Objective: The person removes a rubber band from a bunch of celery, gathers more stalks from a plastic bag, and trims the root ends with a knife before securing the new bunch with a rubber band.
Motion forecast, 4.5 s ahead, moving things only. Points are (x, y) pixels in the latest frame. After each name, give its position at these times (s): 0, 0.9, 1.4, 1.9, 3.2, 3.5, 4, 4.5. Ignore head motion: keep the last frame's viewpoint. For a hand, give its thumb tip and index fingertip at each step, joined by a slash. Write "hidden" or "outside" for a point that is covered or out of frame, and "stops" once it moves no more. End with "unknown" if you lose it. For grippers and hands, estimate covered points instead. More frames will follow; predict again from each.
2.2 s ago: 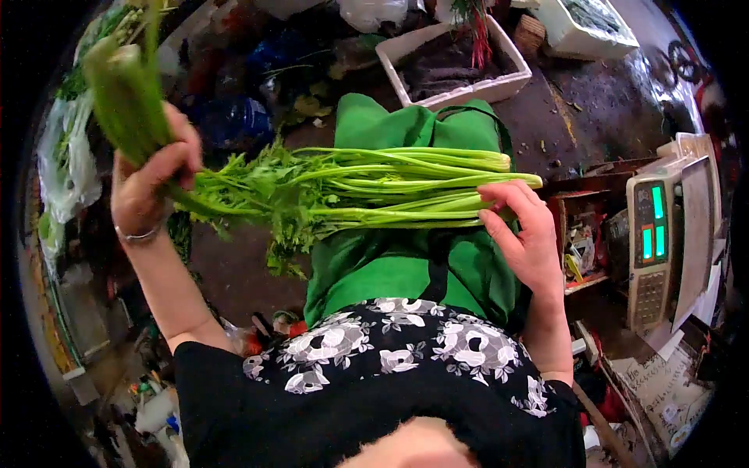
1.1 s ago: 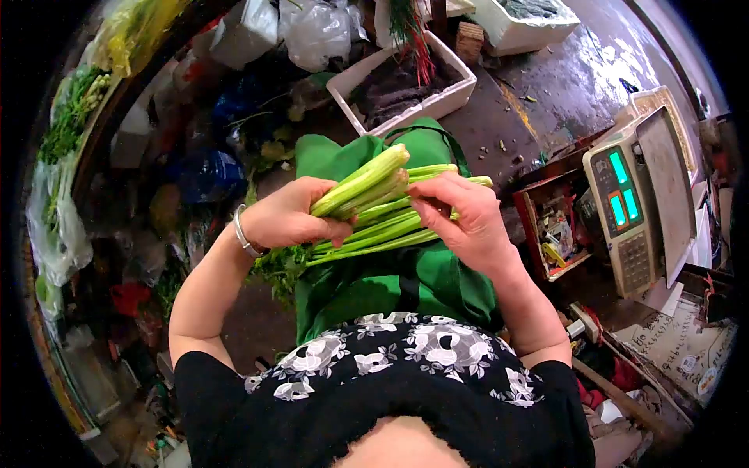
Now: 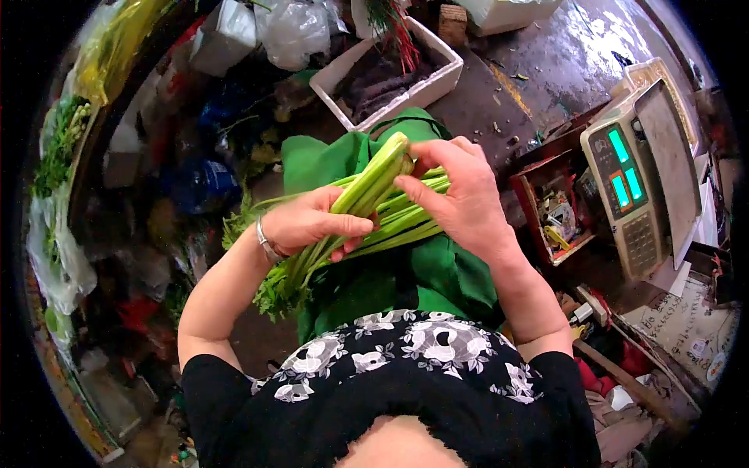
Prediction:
celery bunch: (345, 213) (259, 180) (346, 151) (365, 183) (352, 186) (291, 161) (328, 245) (390, 211)
loose celery stalks: (392, 222) (360, 216) (359, 217) (363, 204) stops
left hand: (372, 229)/(375, 222) (271, 199)/(262, 177) (351, 185)/(363, 155) (359, 214)/(392, 153) (355, 204)/(368, 169) (301, 181)/(308, 142) (311, 266)/(345, 220) (392, 244)/(405, 202)
right hand: (407, 182)/(412, 153) (443, 166)/(438, 150) (438, 163)/(436, 144) (427, 163)/(423, 139) (472, 189)/(468, 170) (473, 186)/(471, 178) (496, 184)/(495, 172) (547, 234)/(550, 222)

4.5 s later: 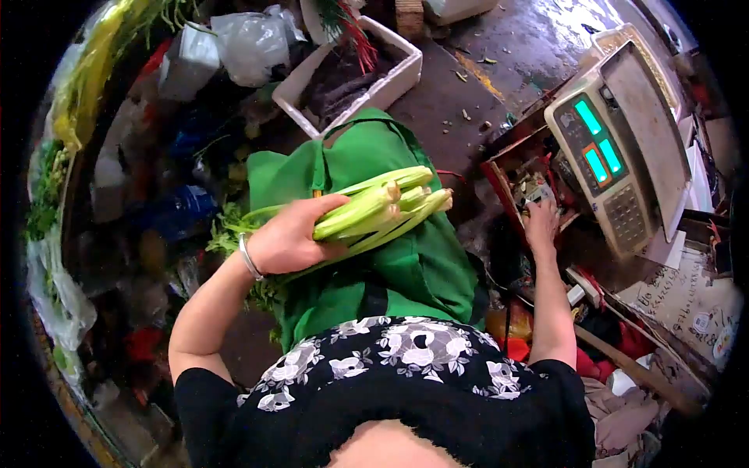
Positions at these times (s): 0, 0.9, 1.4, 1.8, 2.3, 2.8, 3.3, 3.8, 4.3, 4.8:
celery bunch: (339, 220) (360, 250) (288, 273) (291, 275) (303, 282) (306, 276) (312, 274) (313, 275) (350, 229) (315, 235)
small yellow-handled knife: hidden (475, 200) (389, 253) (387, 258) (409, 249) (406, 265) (416, 267) (480, 217) (451, 211) (391, 220)
left hand: (345, 253)/(355, 208) (386, 267)/(377, 228) (384, 271)/(374, 238) (389, 276)/(380, 241) (408, 302)/(403, 266) (409, 283)/(401, 249) (410, 277)/(405, 244) (414, 281)/(402, 252) (367, 227)/(362, 202) (341, 236)/(339, 214)
right hand: (526, 218)/(528, 206) (464, 208)/(458, 200) (403, 257)/(400, 252) (405, 265)/(408, 260) (410, 256)/(411, 249) (420, 266)/(422, 260) (423, 263)/(432, 261) (474, 221)/(467, 218) (443, 217)/(435, 214) (407, 228)/(394, 220)

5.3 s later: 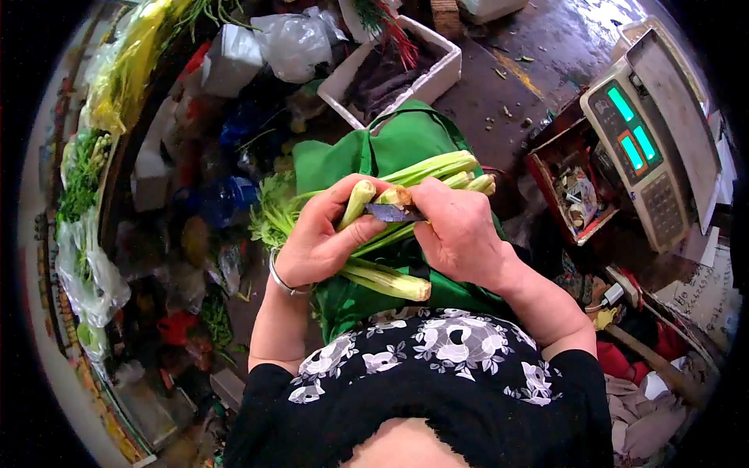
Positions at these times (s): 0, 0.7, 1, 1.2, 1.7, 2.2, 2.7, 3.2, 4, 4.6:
celery bunch: (351, 213) (368, 222) (373, 229) (383, 243) (392, 220) (392, 223) (361, 225) (363, 210) (370, 219) (378, 221)
small yellow-handled knife: (400, 214) (416, 219) (421, 230) (510, 180) (452, 224) (465, 203) (478, 182) (466, 173) (458, 178) (456, 187)
left hand: (387, 223)/(391, 190) (400, 230)/(401, 202) (406, 240)/(409, 212) (416, 259)/(423, 229) (416, 241)/(427, 204) (417, 248)/(420, 211) (397, 200)/(413, 168) (389, 222)/(389, 201) (384, 223)/(384, 201) (388, 227)/(394, 203)
right hand: (416, 220)/(418, 209) (424, 222)/(432, 214) (432, 224)/(438, 220) (503, 182)/(500, 182) (468, 230)/(470, 225) (499, 182)/(507, 185) (445, 203)/(441, 185) (431, 192)/(435, 186) (424, 207)/(429, 191) (424, 215)/(428, 192)

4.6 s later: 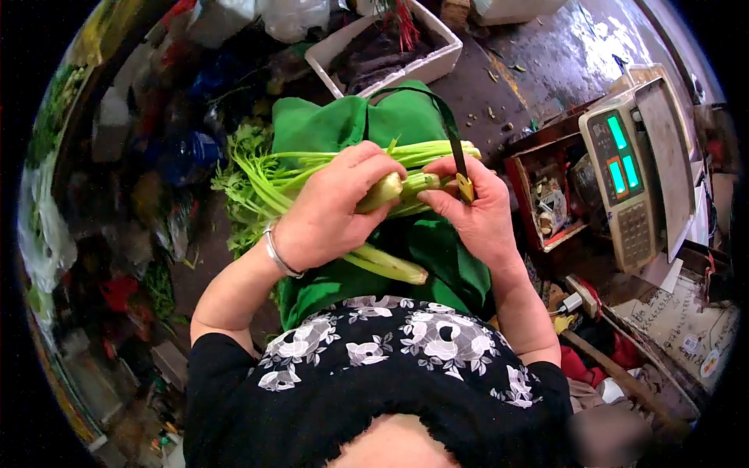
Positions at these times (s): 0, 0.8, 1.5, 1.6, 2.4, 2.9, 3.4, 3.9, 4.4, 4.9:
celery bunch: (374, 195) (379, 167) (372, 168) (380, 166) (368, 168) (358, 187) (361, 196) (390, 169) (342, 231) (392, 233)
loose celery stalks: (410, 170) (410, 170) (410, 170) (410, 170) (410, 170) (410, 170) (410, 170) (410, 170) (410, 170) (436, 163)
small yellow-handled knife: (462, 173) (446, 247) (476, 155) (476, 154) (411, 186) (399, 210) (472, 160) (504, 160) (513, 151) (523, 164)
left hand: (384, 203)/(397, 178) (392, 192)/(408, 159) (409, 232)/(408, 149) (413, 227)/(414, 144) (399, 213)/(393, 163) (392, 230)/(388, 176) (391, 245)/(393, 190) (417, 201)/(411, 155) (439, 264)/(472, 211) (456, 162)/(457, 139)
right hand: (424, 196)/(431, 174) (415, 290)/(411, 255) (417, 184)/(426, 161) (414, 182)/(426, 159) (424, 196)/(429, 189) (416, 195)/(421, 190) (454, 177)/(445, 180) (485, 159)/(485, 140) (479, 152)/(480, 139) (503, 160)/(497, 139)

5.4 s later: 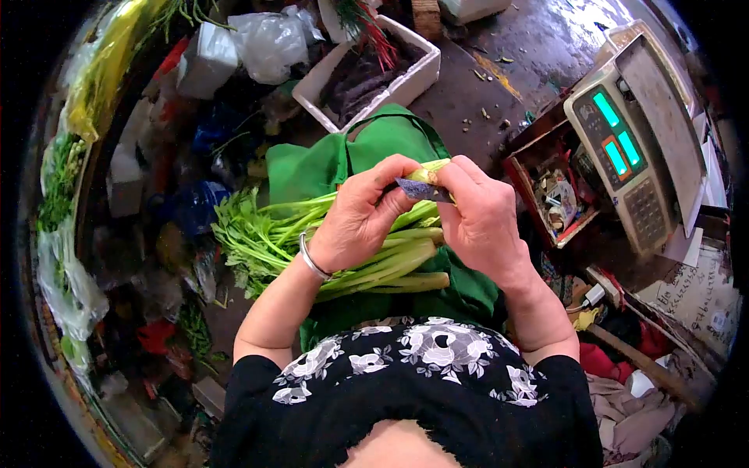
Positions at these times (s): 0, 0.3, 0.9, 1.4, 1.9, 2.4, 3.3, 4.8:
loose celery stalks: (404, 208) (410, 196) (424, 196) (363, 201) (419, 199) (416, 193) (415, 202) (369, 206)
small yellow-handled knife: (427, 192) (430, 209) (503, 176) (527, 155) (479, 148) (487, 157) (437, 179) (502, 199)
left hand: (417, 194)/(420, 178) (421, 212)/(426, 195) (433, 215)/(442, 193) (438, 227)/(453, 204) (427, 185)/(434, 146) (426, 169)/(423, 153) (418, 180)/(436, 172) (443, 237)/(461, 197)
right hand: (441, 198)/(441, 187) (448, 200)/(442, 190) (460, 191)/(456, 179) (508, 145)/(503, 139) (453, 160)/(448, 157) (477, 169)/(468, 166) (450, 175)/(454, 171) (470, 218)/(476, 202)

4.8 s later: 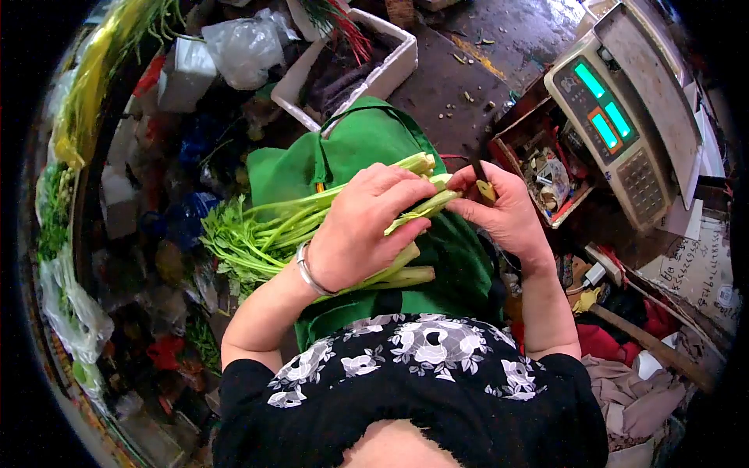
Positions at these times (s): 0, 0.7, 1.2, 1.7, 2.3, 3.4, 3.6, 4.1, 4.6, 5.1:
loose celery stalks: (334, 205) (321, 215) (326, 212) (336, 209) (340, 206) (325, 212) (324, 209) (386, 195) (350, 193) (370, 199)
small yellow-handled knife: (482, 183) (424, 181) (425, 189) (453, 177) (482, 164) (430, 177) (429, 181) (453, 172) (473, 166) (484, 185)
left hand: (420, 229)/(433, 186) (417, 195)/(417, 179) (420, 205)/(419, 182) (423, 225)/(432, 206) (416, 230)/(445, 202) (422, 195)/(421, 164) (422, 197)/(423, 167) (416, 201)/(421, 176) (427, 233)/(439, 200) (398, 228)/(402, 195)
right hand: (450, 206)/(455, 188) (444, 185)/(438, 176) (440, 193)/(441, 183) (487, 163)/(485, 162) (449, 186)/(448, 173) (445, 185)/(448, 176) (448, 185)/(446, 174) (489, 144)/(487, 146) (456, 182)/(449, 177) (466, 188)/(463, 177)

